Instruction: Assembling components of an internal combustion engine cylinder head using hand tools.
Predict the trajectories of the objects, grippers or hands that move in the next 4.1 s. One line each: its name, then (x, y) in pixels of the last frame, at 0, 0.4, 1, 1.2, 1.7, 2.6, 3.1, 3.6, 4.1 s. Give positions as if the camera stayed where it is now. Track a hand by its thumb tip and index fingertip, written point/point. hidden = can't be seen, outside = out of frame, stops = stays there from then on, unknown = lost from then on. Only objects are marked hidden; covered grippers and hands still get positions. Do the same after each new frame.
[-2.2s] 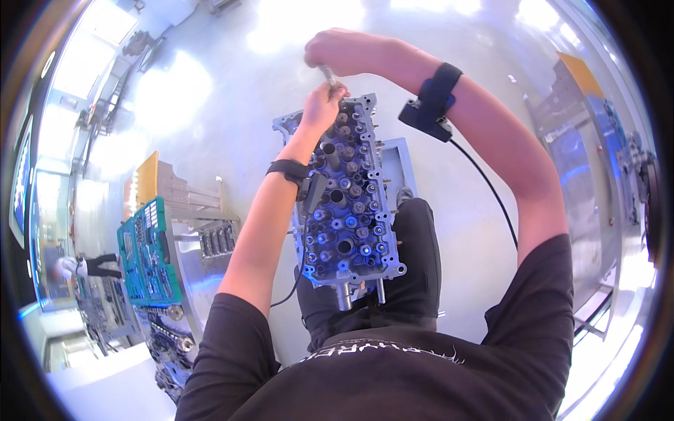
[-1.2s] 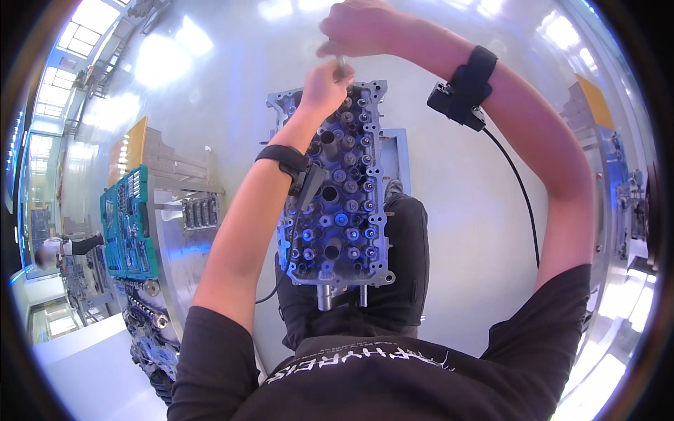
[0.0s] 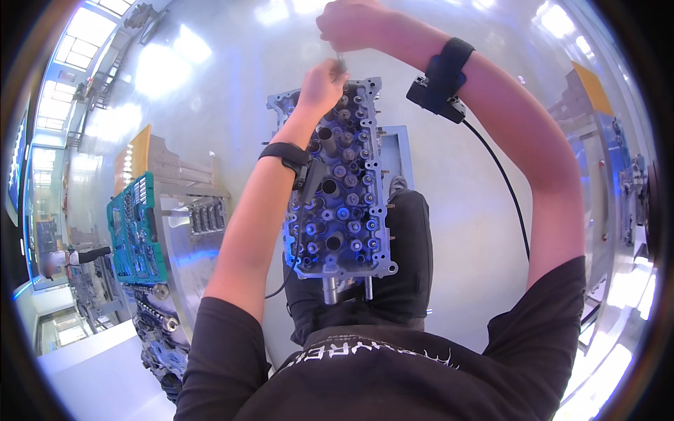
right hand: (346, 38)/(347, 36) (342, 37)/(343, 34) (339, 36)/(344, 36) (339, 37)/(336, 34) (346, 40)/(337, 36) (339, 34)/(328, 30) (345, 41)/(344, 40) (345, 38)/(339, 30) (342, 40)/(346, 37)

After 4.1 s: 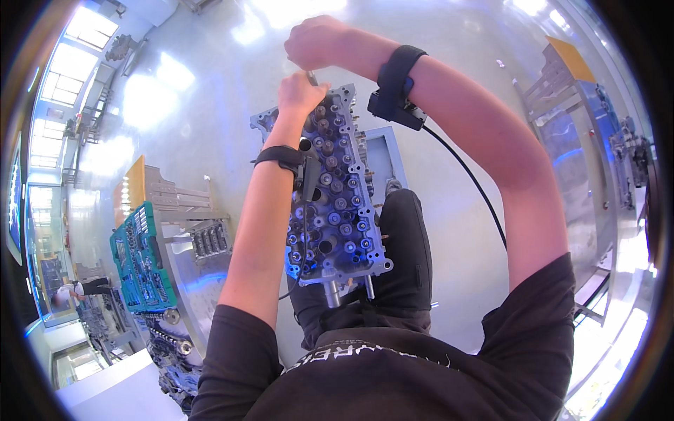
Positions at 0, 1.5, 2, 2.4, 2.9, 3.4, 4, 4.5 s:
right hand: (304, 56)/(308, 53) (302, 53)/(296, 45) (303, 49)/(294, 47) (298, 49)/(288, 47) (302, 55)/(294, 53) (311, 56)/(306, 51) (305, 56)/(297, 51) (308, 52)/(305, 49)

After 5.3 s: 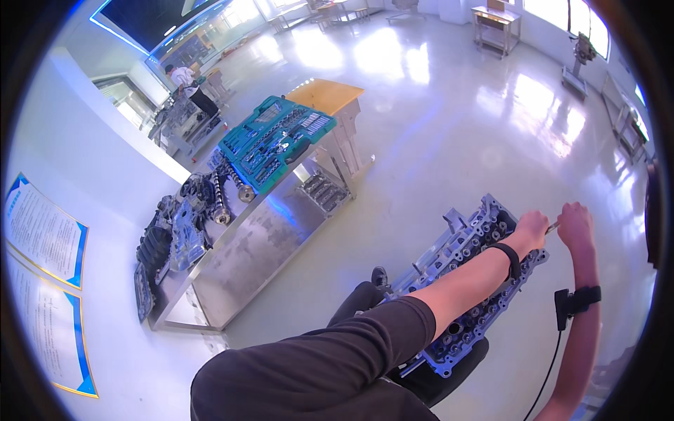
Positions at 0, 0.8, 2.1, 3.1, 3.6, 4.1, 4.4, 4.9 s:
right hand: (566, 216)/(567, 215) (564, 208)/(567, 211) (564, 210)/(569, 208) (561, 219)/(567, 210) (557, 216)/(564, 210) (559, 210)/(563, 206) (556, 206)/(562, 208) (558, 213)/(560, 210)

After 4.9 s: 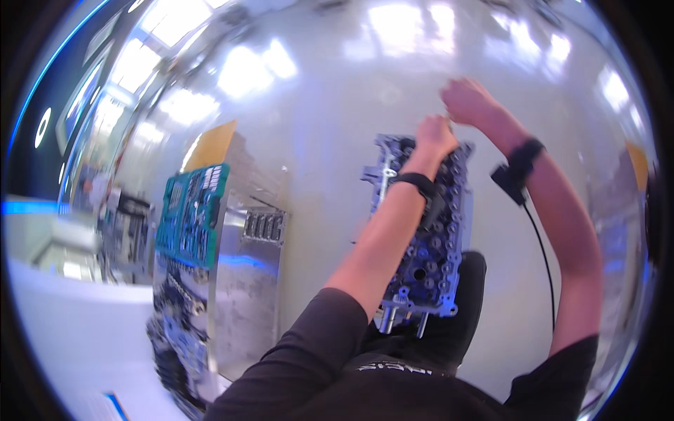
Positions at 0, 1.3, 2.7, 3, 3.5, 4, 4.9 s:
metal ratchet wrench with socket extension: (449, 120) (457, 109) (461, 109) (459, 110) (463, 105) (455, 109) (447, 118)
left hand: (446, 124)/(444, 122) (451, 130)/(450, 124) (458, 129)/(456, 123) (455, 129)/(454, 122) (455, 131)/(453, 123) (465, 124)/(464, 119) (452, 128)/(444, 123)
right hand: (452, 101)/(452, 98) (461, 99)/(459, 94) (466, 97)/(463, 95) (459, 98)/(463, 99) (465, 95)/(461, 96) (467, 95)/(471, 93) (454, 101)/(452, 97)

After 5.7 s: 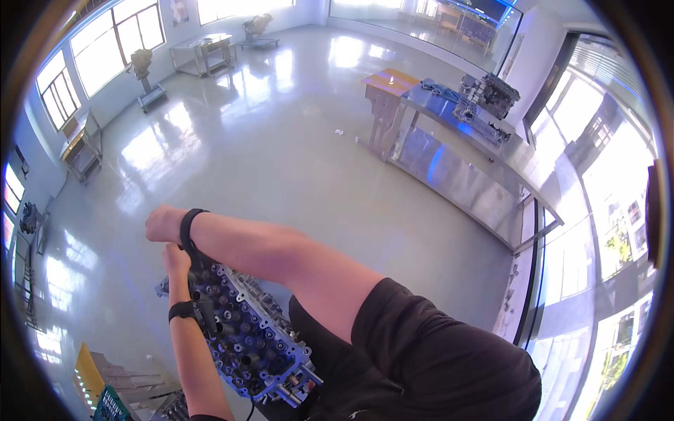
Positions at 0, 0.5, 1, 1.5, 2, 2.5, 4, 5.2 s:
left hand: (183, 237)/(180, 240) (183, 238)/(181, 237) (183, 242)/(179, 243) (189, 237)/(183, 239) (197, 236)/(191, 237) stops
right hand: (174, 233)/(165, 231) (176, 234)/(172, 230) (171, 238)/(168, 234) (175, 231)/(173, 229) (169, 234)/(176, 221) (180, 219)/(175, 215) (177, 223)/(173, 222) (179, 227)/(180, 221)

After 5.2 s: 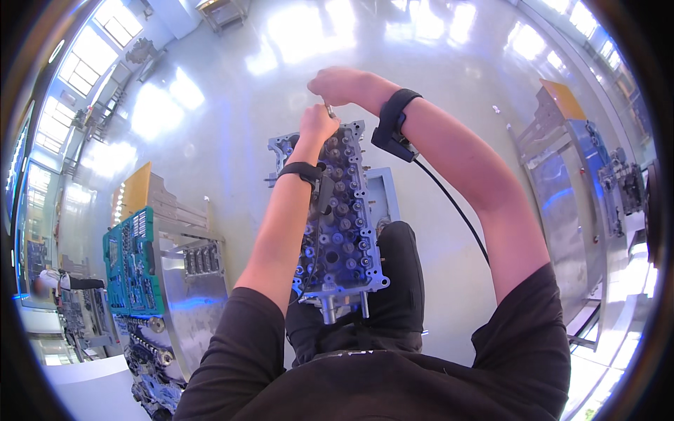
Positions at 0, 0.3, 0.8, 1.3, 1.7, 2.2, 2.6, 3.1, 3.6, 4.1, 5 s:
metal ratchet wrench with socket extension: (329, 108) (330, 111) (329, 104) (330, 112) (331, 114) (326, 105) (322, 96) (285, 121) (288, 147) (291, 149) (291, 138)
left hand: (339, 116)/(331, 114) (338, 117)/(331, 115) (337, 114)/(329, 116) (340, 116)/(329, 116) (340, 119)/(330, 114) (340, 118)/(334, 112) (328, 105)/(324, 95) (294, 117)/(293, 109) (295, 144)/(293, 136) (299, 153)/(298, 148) (300, 157)/(300, 155)
right hand: (329, 97)/(332, 93) (332, 95)/(331, 93) (330, 93)/(329, 88) (330, 97)/(331, 92) (331, 99)/(333, 96) (332, 101)/(330, 101) (329, 82)/(323, 80) (284, 117)/(275, 103) (289, 141)/(282, 132) (270, 133)/(286, 124) (280, 143)/(287, 135)

